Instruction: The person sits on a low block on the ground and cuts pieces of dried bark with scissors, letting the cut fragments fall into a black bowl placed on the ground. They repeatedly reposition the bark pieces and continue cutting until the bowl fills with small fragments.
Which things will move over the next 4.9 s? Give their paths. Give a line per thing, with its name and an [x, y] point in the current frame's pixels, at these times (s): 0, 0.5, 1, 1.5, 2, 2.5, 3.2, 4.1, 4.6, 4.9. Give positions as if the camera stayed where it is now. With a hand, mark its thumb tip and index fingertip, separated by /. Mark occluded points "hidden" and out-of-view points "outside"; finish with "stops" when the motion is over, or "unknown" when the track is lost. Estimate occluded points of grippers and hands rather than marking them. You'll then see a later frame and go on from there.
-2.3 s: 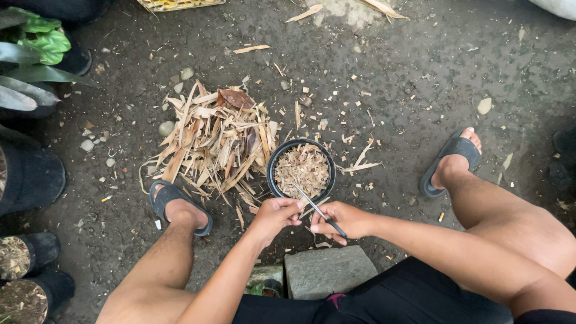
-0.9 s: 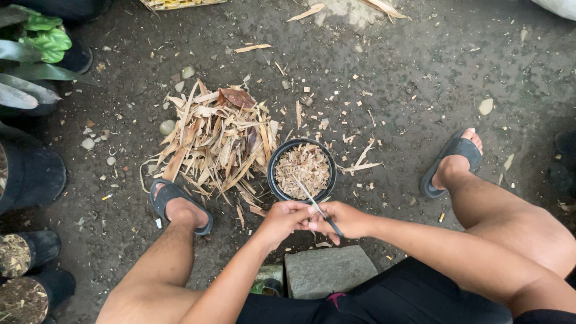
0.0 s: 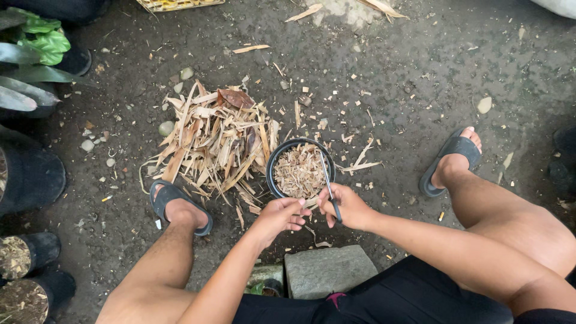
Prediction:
black-handled scissors: [330, 193] [327, 196] [325, 201] [322, 200] [319, 208] stops
small thin bark strip: [311, 203] [310, 206] [311, 209] [298, 199] [294, 192] [296, 195] [299, 197] [304, 202] [295, 192] [296, 190]
left hand: [301, 202]/[308, 206] [303, 204]/[307, 205] [305, 211]/[310, 210] [298, 196]/[300, 195] [291, 191]/[295, 191] [293, 194]/[298, 195] [297, 197]/[301, 199] [303, 200]/[306, 203] [294, 189]/[299, 196] [292, 190]/[297, 191]
right hand: [313, 199]/[317, 200] [313, 207]/[316, 204] [317, 214]/[319, 211] [315, 219]/[327, 203] [310, 223]/[324, 209] [309, 224]/[324, 204] [307, 227]/[321, 212] [306, 218]/[319, 209] [308, 225]/[323, 212] [309, 223]/[323, 210]

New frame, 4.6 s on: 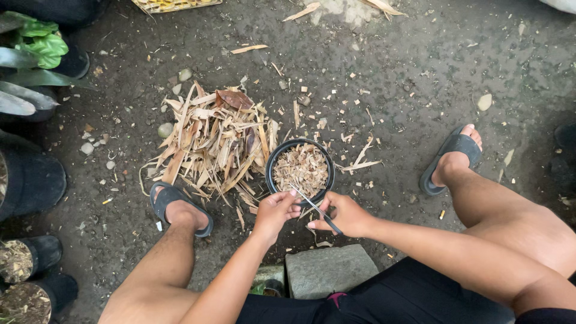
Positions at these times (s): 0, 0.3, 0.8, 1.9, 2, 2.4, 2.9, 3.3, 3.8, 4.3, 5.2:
small thin bark strip: [296, 193] [296, 191] [299, 194] [297, 193] [300, 195] [301, 198] [297, 192] [303, 196] [303, 189] [308, 189] [303, 205]
left hand: [294, 190]/[299, 196] [293, 190]/[298, 191] [298, 196]/[299, 193] [295, 193]/[295, 191] [299, 197]/[299, 195] [301, 199]/[302, 197] [296, 192]/[296, 193] [303, 197]/[302, 196] [303, 189]/[303, 188] [308, 189]/[307, 188] [302, 207]/[302, 206]
right hand: [309, 225]/[324, 212] [310, 223]/[324, 210] [310, 222]/[324, 209] [305, 217]/[317, 209] [306, 220]/[318, 211] [307, 224]/[320, 213] [305, 214]/[317, 209] [307, 218]/[319, 212] [309, 215]/[321, 210] [312, 210]/[324, 207] [312, 225]/[326, 213]

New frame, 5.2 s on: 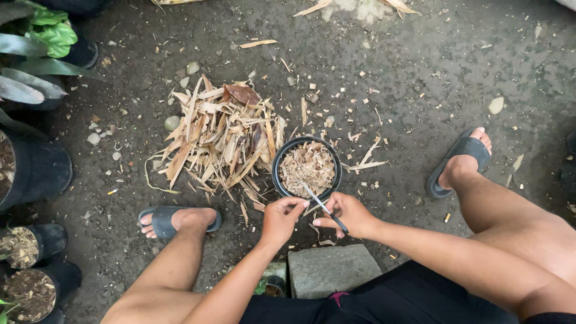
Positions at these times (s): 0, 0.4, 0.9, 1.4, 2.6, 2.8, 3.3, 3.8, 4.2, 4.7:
black-handled scissors: [324, 208] [331, 198] [349, 200] [368, 204] [352, 187] [350, 192] [344, 192] [337, 187] stops
long wide tan bark piece: [180, 158] [180, 158] [180, 158] [183, 157] [185, 164] [179, 162] [247, 176] [264, 181] [267, 189] [266, 188]
left hand: [306, 205]/[306, 203] [273, 180]/[285, 194] [203, 175]/[200, 177] [194, 157]/[187, 147] [178, 158]/[180, 156] [172, 150]/[172, 147] [231, 180]/[230, 173] [261, 175]/[263, 170] [266, 181]/[266, 178] [264, 180]/[265, 176]
right hand: [315, 223]/[329, 212] [321, 211]/[332, 204] [338, 217]/[348, 208] [361, 220]/[368, 208] [348, 204]/[358, 197] [343, 205]/[352, 195] [336, 206]/[347, 195] [331, 198]/[339, 198] [327, 197]/[336, 197] [326, 195]/[336, 197]

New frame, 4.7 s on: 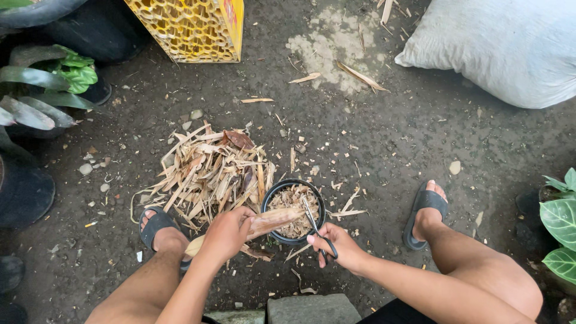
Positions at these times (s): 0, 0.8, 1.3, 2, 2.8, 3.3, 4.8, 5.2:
black-handled scissors: [318, 231] [318, 234] [316, 234] [315, 237] [313, 238] [312, 239] [311, 243] [310, 245]
left hand: [251, 219]/[252, 215] [254, 223]/[256, 218] [253, 223]/[254, 218] [255, 224]/[256, 218] [258, 224]/[259, 219] [257, 217]/[257, 216] [266, 224]/[265, 222] [262, 220]/[261, 217]
right hand: [310, 238]/[318, 241] [307, 242]/[316, 241] [307, 243]/[316, 241] [305, 247]/[315, 245] [305, 247]/[314, 246] [305, 246]/[313, 246] [302, 256]/[311, 251] [302, 255]/[308, 253]

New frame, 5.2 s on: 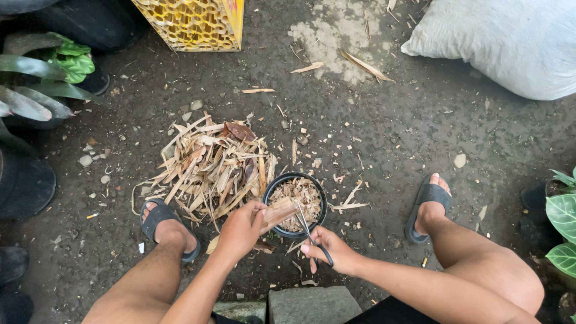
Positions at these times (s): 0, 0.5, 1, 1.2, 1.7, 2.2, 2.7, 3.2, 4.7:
black-handled scissors: [311, 238] [310, 238] [313, 241] [310, 238] [308, 239] [308, 243] [308, 244] [307, 244] [325, 215]
long wide tan bark piece: [263, 221] [265, 225] [267, 226] [264, 221] [266, 225] [268, 229] [270, 231] [272, 232] [289, 230]
left hand: [264, 213]/[262, 210] [269, 217]/[269, 214] [270, 219]/[270, 217] [265, 212]/[265, 210] [269, 215]/[269, 212] [272, 218]/[273, 216] [274, 218]/[275, 214] [278, 221]/[278, 218] [290, 229]/[288, 231]
right hand: [303, 247]/[309, 246] [301, 249]/[309, 244] [302, 251]/[312, 246] [301, 247]/[311, 244] [300, 250]/[309, 247] [299, 252]/[307, 249] [298, 256]/[308, 249] [298, 257]/[308, 250] [311, 223]/[318, 219]

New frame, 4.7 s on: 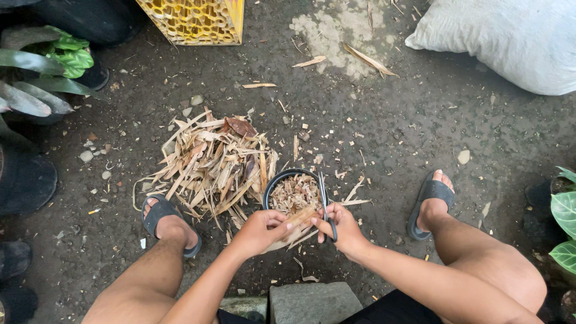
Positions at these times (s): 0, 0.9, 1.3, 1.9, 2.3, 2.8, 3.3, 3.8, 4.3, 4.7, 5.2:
black-handled scissors: [326, 212] [314, 236] [313, 237] [313, 240] [312, 240] [312, 240] [310, 240] [307, 243] [314, 227] [326, 214] [316, 236]
long wide tan bark piece: [290, 227] [272, 222] [274, 228] [273, 227] [277, 233] [274, 230] [274, 229] [276, 233] [288, 246] [292, 223] [282, 218]
left hand: [291, 226]/[289, 227] [267, 218]/[266, 217] [271, 222]/[271, 225] [272, 220]/[271, 219] [277, 227]/[277, 227] [274, 221]/[274, 222] [274, 221]/[272, 221] [278, 222]/[276, 224] [295, 233]/[293, 236] [278, 226]/[277, 227] [269, 220]/[267, 222]
right hand: [312, 219]/[319, 215] [304, 248]/[313, 243] [304, 251]/[314, 243] [303, 253]/[313, 246] [303, 254]/[313, 246] [302, 253]/[313, 246] [301, 253]/[312, 246] [300, 255]/[310, 247] [303, 239]/[309, 233] [312, 220]/[320, 218] [303, 245]/[314, 240]

